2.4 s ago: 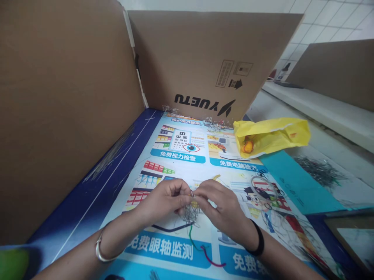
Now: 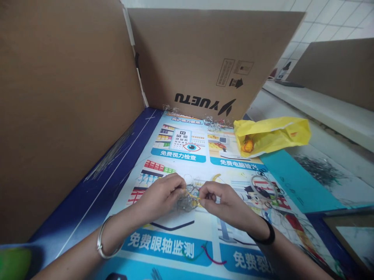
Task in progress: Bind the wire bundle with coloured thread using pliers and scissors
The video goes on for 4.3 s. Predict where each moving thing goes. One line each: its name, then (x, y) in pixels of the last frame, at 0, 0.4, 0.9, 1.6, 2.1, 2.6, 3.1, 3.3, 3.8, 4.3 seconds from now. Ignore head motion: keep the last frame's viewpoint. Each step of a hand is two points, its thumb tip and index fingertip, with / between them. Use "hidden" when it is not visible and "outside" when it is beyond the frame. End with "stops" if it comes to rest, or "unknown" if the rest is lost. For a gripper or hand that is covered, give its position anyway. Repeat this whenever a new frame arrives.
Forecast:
silver wire bundle: (189, 199) (190, 200) (186, 209) (180, 220) (181, 225) (187, 212) (196, 194) (195, 197) (195, 199) (193, 201)
yellow thread: (192, 196) (192, 195) (194, 198) hidden hidden (191, 191) (193, 187) (193, 187) (189, 190) (189, 192)
left hand: (182, 189)/(183, 195) (186, 192)/(182, 202) (189, 195)/(186, 206) (185, 200)/(185, 209) (186, 203)/(184, 212) (184, 197)/(184, 204) (182, 182)/(183, 190) stops
right hand: (205, 201)/(202, 205) (204, 195)/(202, 199) (202, 195)/(199, 197) (195, 198)/(196, 201) (193, 202)/(194, 203) (197, 194)/(197, 195) (207, 188)/(204, 192) (206, 191)/(202, 194) (203, 196)/(197, 199) (201, 198)/(195, 201)

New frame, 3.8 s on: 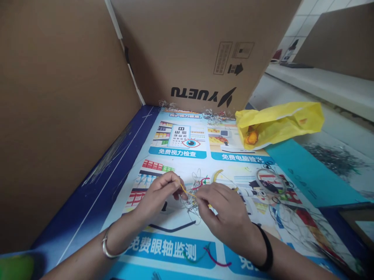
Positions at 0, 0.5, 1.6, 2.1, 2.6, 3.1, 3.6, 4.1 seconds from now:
yellow thread: (186, 191) (185, 193) (189, 187) (188, 191) (193, 185) (192, 186) (192, 188) (191, 189)
left hand: (181, 181)/(182, 190) (180, 181)/(181, 190) (179, 185)/(183, 189) (182, 200)/(184, 197) (181, 195)/(183, 196) (182, 194)/(182, 193) (185, 194)/(185, 195) (186, 196)/(183, 196)
right hand: (200, 198)/(194, 201) (199, 200)/(192, 203) (194, 194)/(197, 194) (196, 189)/(198, 193) (197, 186)/(199, 189) (195, 186)/(199, 190) (194, 185)/(201, 192) (196, 190)/(198, 193)

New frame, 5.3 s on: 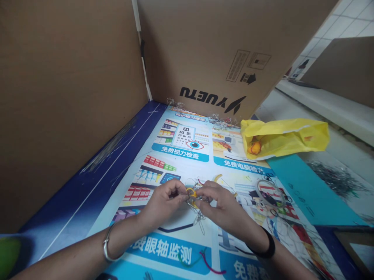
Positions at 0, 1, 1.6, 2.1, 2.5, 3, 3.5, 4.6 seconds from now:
silver wire bundle: (198, 206) (198, 209) (198, 200) (197, 199) (194, 199) (195, 200) (194, 199) (200, 200)
yellow thread: (192, 194) (192, 195) (205, 187) (214, 200) (195, 212) (201, 224) (200, 228) (200, 228)
left hand: (188, 195)/(185, 196) (186, 192)/(185, 196) (183, 189)/(183, 193) (183, 189)/(182, 192) (185, 191)/(183, 195) (181, 187)/(181, 187) (180, 184)/(180, 189) (188, 193)/(187, 186)
right hand: (197, 201)/(193, 202) (200, 197)/(196, 202) (210, 188)/(211, 194) (216, 211)/(219, 217) (205, 224)/(201, 231) (207, 232)/(203, 236) (207, 234)/(200, 233) (206, 232)/(200, 233)

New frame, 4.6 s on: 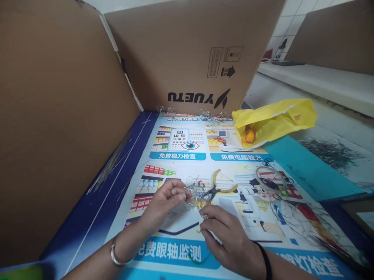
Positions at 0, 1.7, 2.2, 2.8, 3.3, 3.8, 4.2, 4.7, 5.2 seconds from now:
silver wire bundle: (198, 199) (188, 204) (186, 206) (187, 204) (190, 206) (190, 206) (190, 205) (191, 209) (189, 215)
yellow thread: (202, 226) hidden hidden hidden hidden hidden hidden (204, 229) (203, 215)
left hand: (185, 195)/(184, 187) (176, 184)/(176, 189) (177, 183)/(176, 187) (177, 182)/(177, 187) (178, 183)/(178, 187) (177, 183)/(178, 188) (178, 182)/(178, 188) (179, 183)/(180, 190) (181, 185)/(181, 191)

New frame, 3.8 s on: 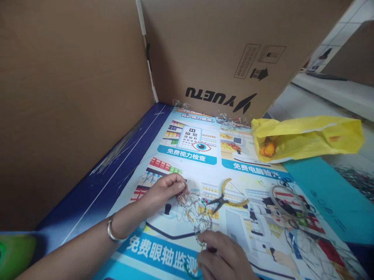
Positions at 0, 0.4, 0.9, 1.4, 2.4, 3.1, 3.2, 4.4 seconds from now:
silver wire bundle: (196, 212) (197, 212) (198, 218) (194, 222) (191, 221) (194, 218) (196, 218) (197, 214)
yellow thread: hidden hidden (212, 246) (212, 229) (212, 204) hidden hidden hidden
left hand: (186, 184)/(185, 189) (186, 183)/(185, 190) (188, 185)/(187, 192) (190, 187)/(187, 194) (184, 183)/(183, 187) (184, 189)/(186, 185) (188, 204)/(191, 195) (182, 195)/(193, 194)
right hand: (208, 255)/(201, 260) (211, 254)/(202, 260) (218, 259)/(214, 268) unknown

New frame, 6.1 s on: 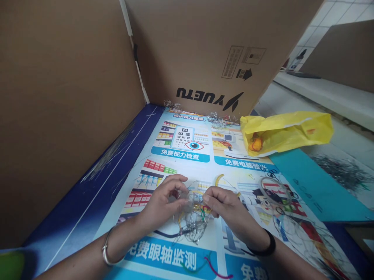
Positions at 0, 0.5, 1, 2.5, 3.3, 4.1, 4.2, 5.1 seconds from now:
silver wire bundle: (193, 213) (191, 217) (192, 219) (201, 228) (209, 224) (211, 230) (212, 230) (208, 238)
left hand: (186, 200)/(188, 195) (183, 194)/(185, 197) (184, 193)/(187, 196) (185, 207)/(186, 212) (190, 221)/(191, 220) (201, 237)/(204, 239) (200, 237)/(204, 240) (198, 234)/(202, 240)
right hand: (202, 195)/(210, 208) (201, 197)/(209, 211) (202, 198)/(210, 209) (210, 251)/(204, 246) (221, 237)/(215, 233) (210, 250)/(202, 241) (208, 250)/(201, 242) (216, 253)/(206, 249)

